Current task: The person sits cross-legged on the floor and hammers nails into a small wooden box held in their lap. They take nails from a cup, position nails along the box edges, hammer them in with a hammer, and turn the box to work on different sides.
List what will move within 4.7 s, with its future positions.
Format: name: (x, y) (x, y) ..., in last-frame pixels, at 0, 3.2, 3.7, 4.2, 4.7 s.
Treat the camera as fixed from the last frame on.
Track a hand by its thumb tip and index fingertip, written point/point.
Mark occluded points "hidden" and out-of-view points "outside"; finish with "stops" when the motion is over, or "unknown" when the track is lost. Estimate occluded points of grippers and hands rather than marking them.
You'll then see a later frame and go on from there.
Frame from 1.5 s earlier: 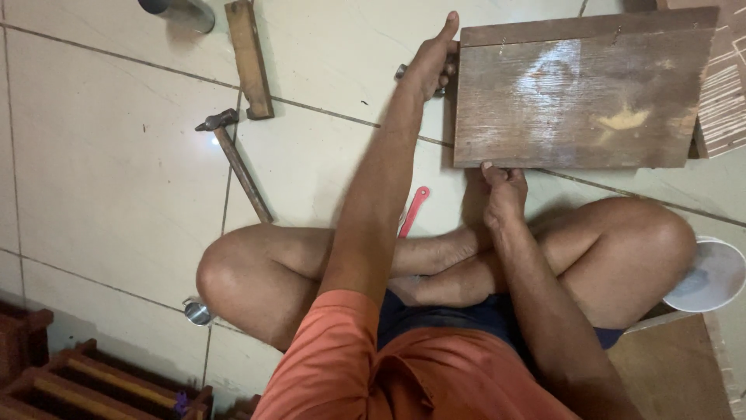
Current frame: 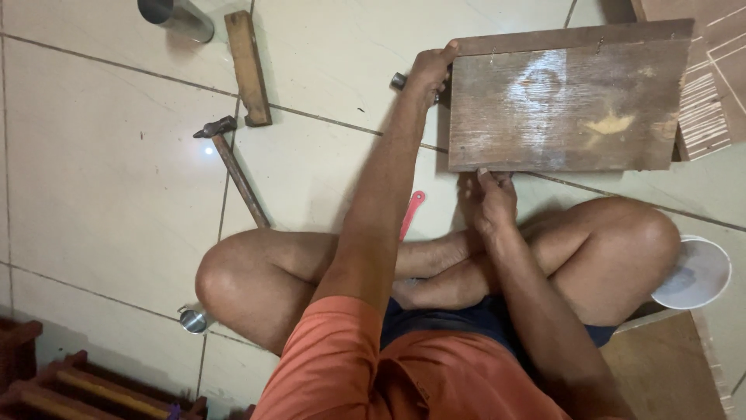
wooden box with plywood panel: (565, 100) (559, 117) (531, 117) (550, 118) (546, 121)
left hand: (466, 30)/(466, 57) (461, 144)/(449, 122) (456, 144)/(439, 121) (465, 144)/(443, 119) (462, 145)/(445, 124)

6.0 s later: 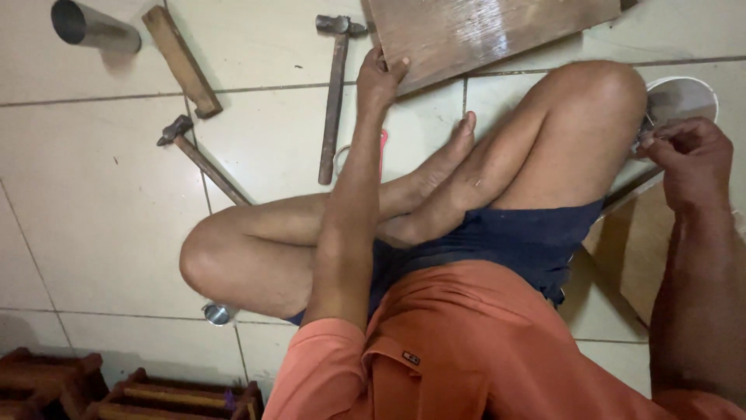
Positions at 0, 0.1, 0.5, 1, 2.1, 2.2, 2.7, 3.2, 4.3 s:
wooden box with plywood panel: (490, 14) (491, 14) (495, 20) (497, 7) (496, 5) (497, 7) outside stops
small metal nail: (645, 142) (644, 143) hidden hidden (402, 60) (403, 61) (403, 62) (396, 63) (405, 58)
left hand: (408, 58)/(388, 43) (409, 58)/(389, 43) (411, 57)/(389, 38) (413, 54)/(387, 37) (398, 53)/(390, 43) (393, 56)/(384, 49) (349, 98)/(329, 80) (337, 118)/(323, 98) (334, 102)/(322, 89)
right hand: (648, 146)/(664, 146) (644, 150)/(661, 150) (640, 161)/(638, 155) (516, 66)/(520, 44) (406, 63)/(398, 52) (407, 62)/(399, 51) (403, 62)/(397, 52) (397, 62)/(387, 53) (409, 64)/(397, 48)

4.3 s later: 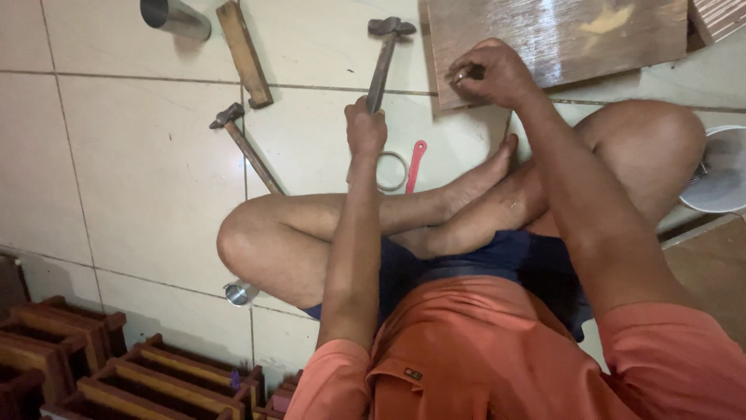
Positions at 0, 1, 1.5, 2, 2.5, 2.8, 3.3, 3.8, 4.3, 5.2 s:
large hammer with long dark handle: (375, 96) (435, 150) (432, 151) (420, 161) (428, 157) (427, 158) (437, 150) stops
left hand: (379, 112)/(369, 97) (435, 172)/(427, 149) (431, 171)/(427, 148) (422, 184)/(413, 165) (428, 183)/(421, 164) (427, 185)/(421, 165) (438, 179)/(432, 160) stops
right hand: (459, 85)/(449, 67) (462, 90)/(456, 67) (461, 89)/(459, 67) (474, 63)/(462, 43) (475, 60)/(473, 46) (476, 55)/(471, 44) (479, 53)/(473, 36) stops

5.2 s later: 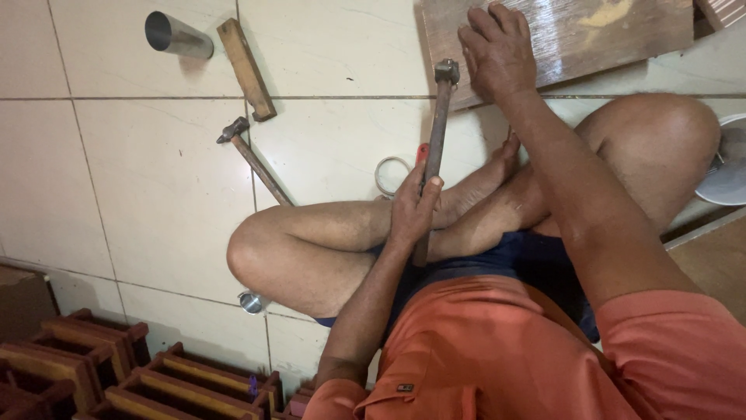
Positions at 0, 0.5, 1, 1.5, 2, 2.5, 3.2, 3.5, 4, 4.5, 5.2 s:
large hammer with long dark handle: (435, 152) (437, 152) (433, 153) (420, 161) (419, 165) (416, 167) (429, 158) (436, 150) stops
left hand: (438, 177)/(431, 160) (439, 177)/(437, 162) (435, 179)/(427, 160) (424, 187)/(417, 165) (424, 190)/(417, 168) (421, 191)/(414, 170) (432, 183)/(423, 161) (439, 176)/(434, 157) stops
right hand: (472, 49)/(466, 36) (473, 50)/(466, 35) (473, 54)/(467, 40) (472, 51)/(468, 53) (469, 117)/(469, 69) (466, 115)/(466, 57) (474, 53)/(471, 38) (470, 51)/(467, 32) stops

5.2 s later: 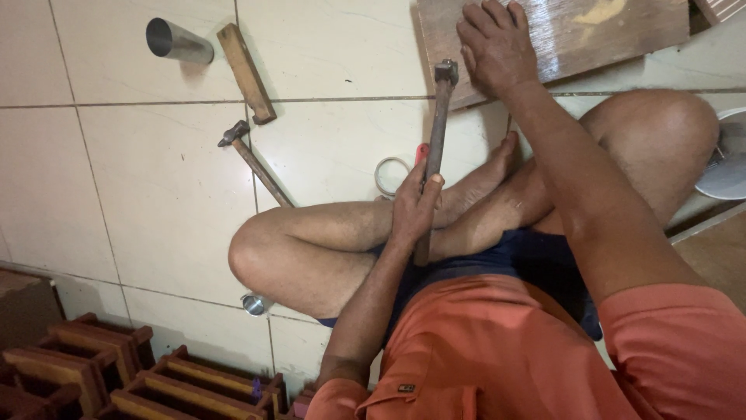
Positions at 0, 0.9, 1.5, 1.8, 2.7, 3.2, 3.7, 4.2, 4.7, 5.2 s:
large hammer with long dark handle: (435, 150) (438, 150) (435, 150) (352, 167) (425, 148) (434, 155) stops
left hand: (438, 175)/(433, 159) (439, 176)/(431, 157) (441, 175)/(430, 153) (403, 205)/(402, 168) (431, 171)/(423, 156) (437, 173)/(430, 159) (431, 176)/(428, 171) (435, 179)/(427, 163) (424, 172)/(423, 161) (430, 172)/(427, 168)

